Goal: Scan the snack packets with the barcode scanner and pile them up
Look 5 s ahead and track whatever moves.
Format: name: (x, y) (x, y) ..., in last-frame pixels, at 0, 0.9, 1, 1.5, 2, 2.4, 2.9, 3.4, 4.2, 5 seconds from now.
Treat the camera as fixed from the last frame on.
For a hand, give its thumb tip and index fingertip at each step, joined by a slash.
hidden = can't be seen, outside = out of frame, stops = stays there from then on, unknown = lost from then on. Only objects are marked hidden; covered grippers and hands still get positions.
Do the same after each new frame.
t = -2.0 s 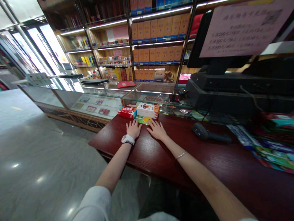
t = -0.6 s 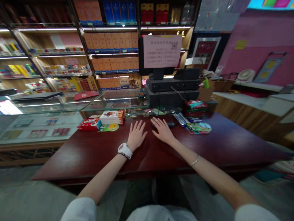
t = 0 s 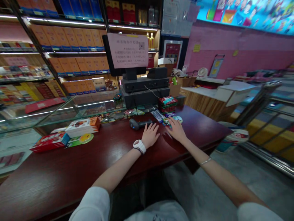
green panda snack packet: (172, 120) (172, 120) (172, 120) (173, 118) (159, 110) (137, 110) (121, 116) (122, 118) (124, 122) (124, 124)
left hand: (159, 134)/(159, 126) (168, 127)/(167, 122) (168, 127)/(167, 122) (167, 126)/(167, 121) (153, 121)/(153, 115) (131, 120)/(127, 112) (115, 126)/(106, 115) (116, 126)/(108, 116) (116, 125)/(109, 117) (120, 130)/(117, 119)
right hand: (167, 127)/(166, 119) (175, 124)/(178, 117) (176, 124)/(178, 118) (178, 123)/(178, 117) (166, 115)/(166, 110) (144, 115)/(144, 109) (127, 121)/(127, 115) (131, 121)/(129, 115) (132, 119)/(131, 118) (128, 123)/(128, 114)

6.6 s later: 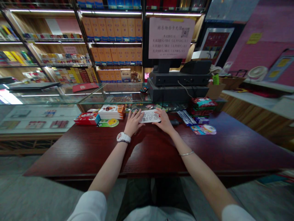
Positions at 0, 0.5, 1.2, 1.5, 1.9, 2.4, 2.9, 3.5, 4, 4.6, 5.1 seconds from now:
green panda snack packet: (150, 116) (149, 116) (144, 110) (142, 110) (142, 111) (141, 111) (141, 110) (141, 111) (141, 111) (143, 110) (145, 111)
black handheld barcode scanner: (173, 123) (173, 123) (173, 123) (163, 121) (161, 121) (161, 119) (159, 115) (155, 118) (156, 119) (161, 119) (162, 121)
left hand: (144, 124)/(145, 113) (143, 123)/(145, 115) (138, 118)/(136, 114) (137, 118)/(134, 114) (138, 119)/(135, 115) (137, 118)/(135, 114) (137, 118)/(134, 114) (137, 119)/(134, 115) (137, 119)/(135, 115) (138, 118)/(136, 115) (140, 119)/(138, 115)
right hand: (153, 122)/(153, 113) (153, 122)/(153, 111) (162, 122)/(162, 112) (164, 127)/(163, 116) (164, 126)/(160, 118) (163, 124)/(161, 116) (162, 121)/(162, 109) (159, 124)/(157, 112) (158, 125)/(157, 113) (163, 124)/(160, 112) (164, 125)/(161, 114)

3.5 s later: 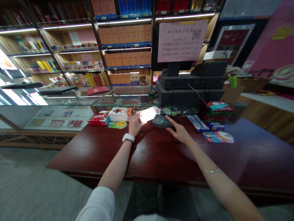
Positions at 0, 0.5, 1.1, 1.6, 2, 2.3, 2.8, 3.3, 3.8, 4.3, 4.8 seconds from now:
green panda snack packet: (149, 114) (149, 114) (151, 113) (153, 114) (159, 116) (163, 118) (164, 120) (160, 117) (163, 117) (162, 121) (164, 119)
black handheld barcode scanner: (164, 122) (164, 122) (169, 123) (171, 124) (172, 127) stops
left hand: (144, 122)/(142, 118) (145, 122)/(143, 118) (146, 121)/(144, 118) (148, 121)/(146, 118) (152, 123)/(150, 120) (155, 126)/(154, 122) (152, 122)/(153, 117) (149, 120)/(151, 122) (151, 121)/(153, 121) (152, 123)/(153, 122) (152, 121)/(153, 119)
right hand: (167, 128)/(165, 116) (166, 129)/(165, 116) (171, 128)/(169, 115) (173, 129)/(169, 118) (174, 124)/(173, 115) (173, 121)/(174, 116) (175, 119)/(175, 118) (173, 121)/(171, 115) (170, 121)/(173, 115) (172, 120)/(173, 116) (175, 121)/(173, 123)

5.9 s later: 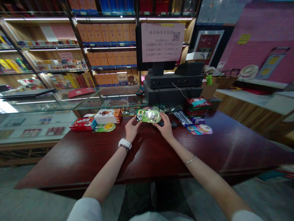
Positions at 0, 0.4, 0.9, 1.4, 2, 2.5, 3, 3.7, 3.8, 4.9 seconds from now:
green panda snack packet: (149, 116) (149, 114) (130, 117) (108, 121) (106, 126) stops
left hand: (141, 121)/(136, 115) (139, 121)/(140, 115) (119, 125)/(121, 119) (96, 130)/(97, 123) (94, 134)/(95, 127) (100, 135)/(103, 128) (102, 135)/(105, 128) (102, 135)/(104, 128) (101, 135)/(103, 127) (151, 134)/(154, 124)
right hand: (154, 123)/(158, 113) (156, 121)/(159, 113) (137, 122)/(138, 114) (113, 126)/(115, 118) (110, 129)/(112, 122) (109, 130)/(113, 123) (111, 133)/(109, 126) (108, 135)/(107, 125) (108, 135)/(107, 125) (158, 136)/(156, 125)

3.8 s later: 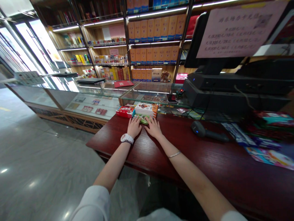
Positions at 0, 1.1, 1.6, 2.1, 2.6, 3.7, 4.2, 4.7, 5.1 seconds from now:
pink and blue snack packet: (271, 158) (271, 158) (271, 158) (271, 158) (264, 153) (275, 148) (240, 127) (200, 113) (190, 114)
left hand: (140, 125)/(142, 119) (196, 140)/(202, 130) (242, 160)/(250, 151) (261, 162)/(264, 153) (260, 164)/(255, 153) (259, 153)/(268, 146) (226, 134)/(227, 123) (190, 121)/(191, 113) (178, 120)/(181, 114)
right hand: (145, 127)/(146, 117) (205, 145)/(204, 132) (257, 162)/(259, 149) (285, 165)/(292, 157) (274, 161)/(281, 155) (293, 159)/(291, 156) (257, 135)/(255, 132) (211, 119)/(211, 115) (202, 122)/(201, 117)

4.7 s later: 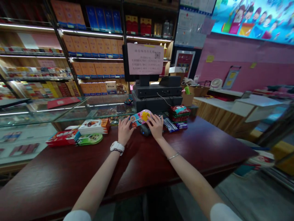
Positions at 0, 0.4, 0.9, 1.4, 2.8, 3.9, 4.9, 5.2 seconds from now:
pink and blue snack packet: (141, 118) (135, 121) (135, 122) (136, 122) (136, 126) (135, 125) (130, 123) (130, 124)
left hand: (134, 127)/(134, 120) (125, 129)/(127, 123) (125, 130)/(128, 124) (127, 130)/(128, 124) (128, 132)/(131, 123) (128, 132)/(128, 124) (125, 130)/(124, 124) (124, 130)/(124, 125)
right hand: (147, 121)/(147, 117) (143, 125)/(142, 120) (143, 127)/(141, 119) (143, 126)/(141, 121) (139, 132)/(139, 121) (141, 130)/(140, 121) (150, 133)/(147, 128) (151, 135)/(147, 127)

